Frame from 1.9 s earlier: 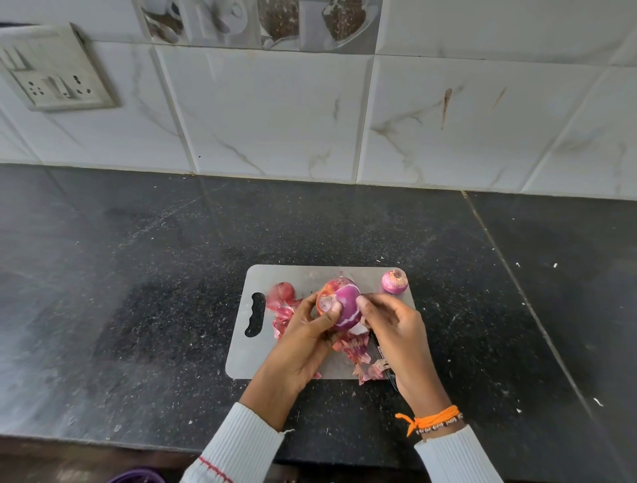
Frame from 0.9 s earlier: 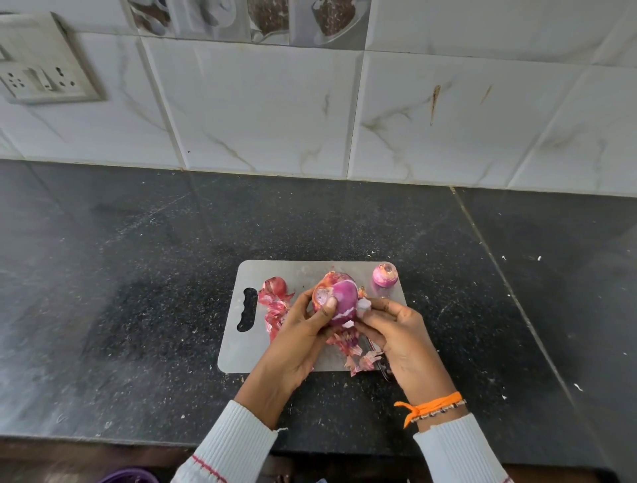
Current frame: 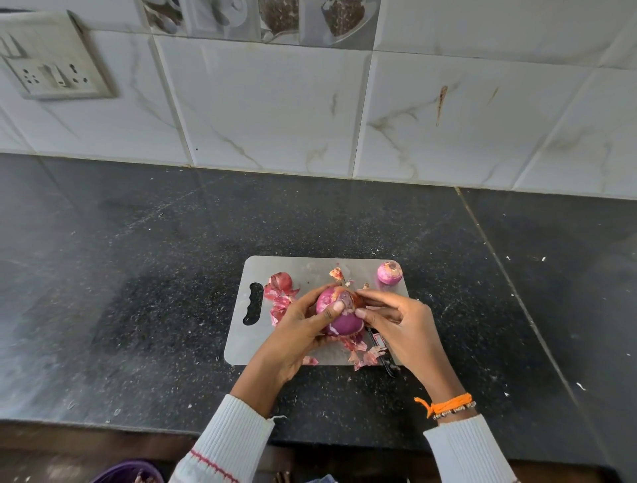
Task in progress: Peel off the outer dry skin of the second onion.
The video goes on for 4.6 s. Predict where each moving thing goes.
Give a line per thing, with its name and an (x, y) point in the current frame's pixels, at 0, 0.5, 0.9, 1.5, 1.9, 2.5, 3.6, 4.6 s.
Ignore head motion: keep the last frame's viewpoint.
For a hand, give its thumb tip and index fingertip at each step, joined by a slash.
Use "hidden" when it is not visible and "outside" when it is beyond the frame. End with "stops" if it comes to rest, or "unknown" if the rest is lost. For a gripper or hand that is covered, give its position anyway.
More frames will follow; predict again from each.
right hand: (356, 312)/(356, 286) (356, 322)/(356, 299) (356, 319)/(355, 305) (375, 291)/(367, 304) (355, 309)/(356, 297) (362, 299)/(361, 296) (378, 289)/(376, 289) (356, 288)/(350, 296)

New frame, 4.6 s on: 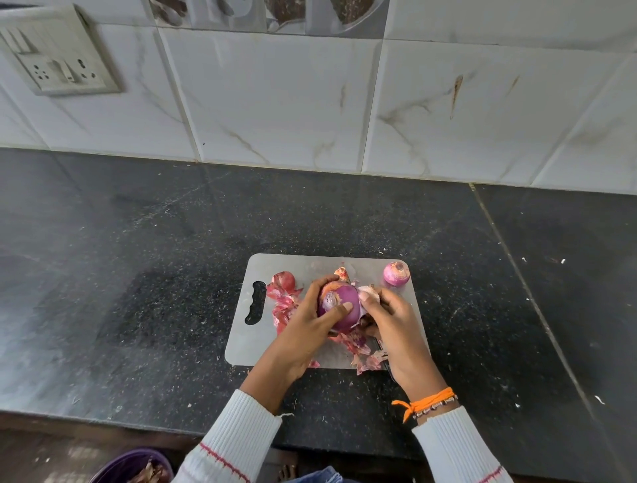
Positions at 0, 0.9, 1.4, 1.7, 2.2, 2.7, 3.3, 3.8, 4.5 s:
left hand: (349, 301)/(346, 276) (331, 283)/(342, 291) (347, 304)/(347, 295) (345, 290)/(344, 298) (348, 312)/(342, 287) (354, 324)/(348, 276) (353, 334)/(341, 282) (350, 335)/(339, 283) (350, 328)/(338, 283)
right hand: (359, 291)/(353, 299) (363, 303)/(365, 303) (341, 311)/(351, 300) (343, 314)/(351, 310) (365, 304)/(362, 289) (352, 298)/(351, 282) (349, 307)/(348, 303) (345, 308)/(344, 298) (357, 300)/(357, 295)

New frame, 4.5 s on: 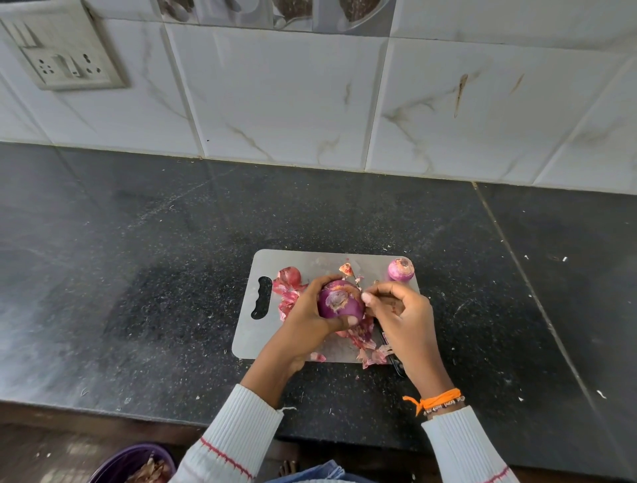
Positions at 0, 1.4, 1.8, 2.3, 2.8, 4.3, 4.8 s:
large red onion: (340, 303) (342, 303) (343, 300) (338, 292) (342, 295) (352, 294) (351, 296)
left hand: (357, 322)/(345, 277) (359, 325)/(347, 278) (360, 325)/(347, 277) (354, 314)/(337, 269) (366, 319)/(343, 273) (359, 316)/(356, 270) (362, 309)/(352, 280)
right hand: (364, 294)/(364, 290) (375, 290)/(370, 285) (365, 289)/(368, 291) (378, 300)/(374, 291) (362, 296)/(363, 292) (385, 289)/(389, 298) (372, 278)/(369, 300)

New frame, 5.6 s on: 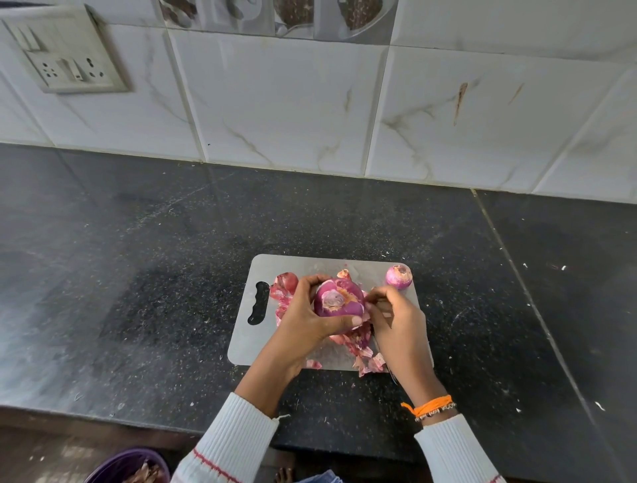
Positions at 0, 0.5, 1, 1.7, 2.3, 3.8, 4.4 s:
large red onion: (340, 304) (336, 305) (338, 313) (341, 319) (339, 316) (341, 318) (340, 325)
left hand: (360, 323)/(336, 281) (359, 329)/(337, 285) (361, 341)/(340, 291) (361, 333)/(345, 302) (361, 332)/(340, 298) (361, 331)/(343, 299) (359, 347)/(350, 309)
right hand: (368, 302)/(364, 297) (355, 307)/(357, 295) (358, 312)/(357, 309) (359, 305)/(356, 303) (355, 311)/(354, 306) (365, 309)/(365, 300) (361, 328)/(354, 316)

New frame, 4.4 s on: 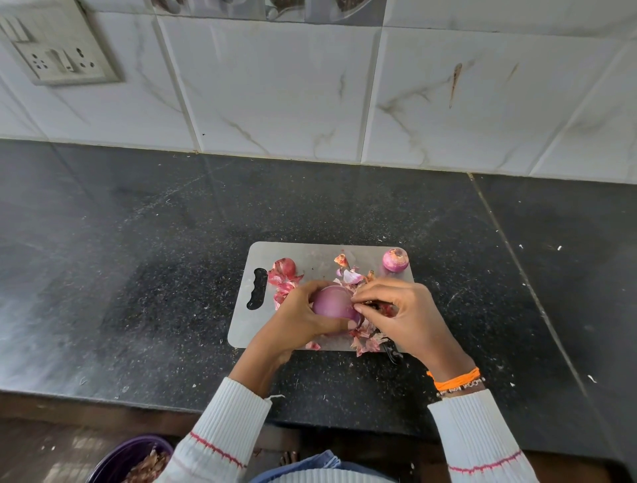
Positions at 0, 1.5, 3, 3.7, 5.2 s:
large red onion: (336, 306) (339, 299) (332, 293) (331, 292) (342, 290)
left hand: (356, 326)/(346, 290) (356, 320)/(341, 278) (353, 314)/(338, 273) (352, 319)/(337, 271) (363, 309)/(341, 267)
right hand: (357, 308)/(350, 297) (372, 283)/(365, 282) (353, 294)/(352, 283) (354, 297)/(355, 298) (376, 275)/(374, 273)

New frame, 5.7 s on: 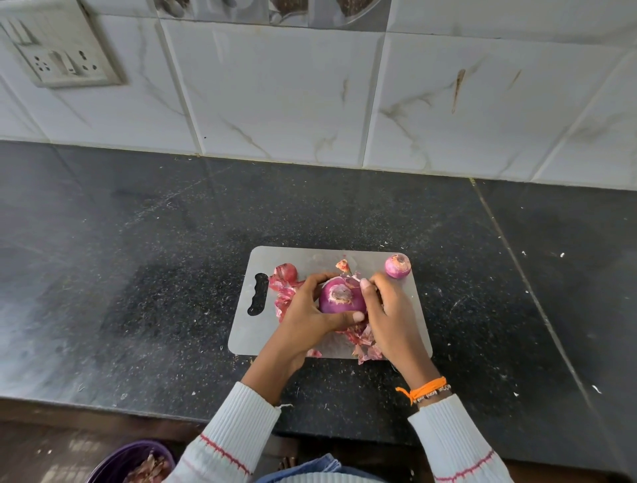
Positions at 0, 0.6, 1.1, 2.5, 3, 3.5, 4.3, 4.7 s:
large red onion: (342, 298) (334, 294) (333, 297) (341, 307) (339, 302) (337, 297) (338, 286) (330, 289)
left hand: (367, 316)/(345, 274) (340, 276)/(337, 272) (347, 294)/(340, 268) (355, 314)/(348, 277) (351, 310)/(341, 273) (354, 303)/(335, 282) (339, 293)/(337, 283) (334, 294)/(335, 286)
right hand: (362, 279)/(365, 299) (373, 286)/(374, 301) (365, 288)/(364, 279) (355, 301)/(353, 297) (362, 286)/(359, 287) (360, 283)/(358, 285) (381, 282)/(374, 283) (347, 283)/(350, 273)

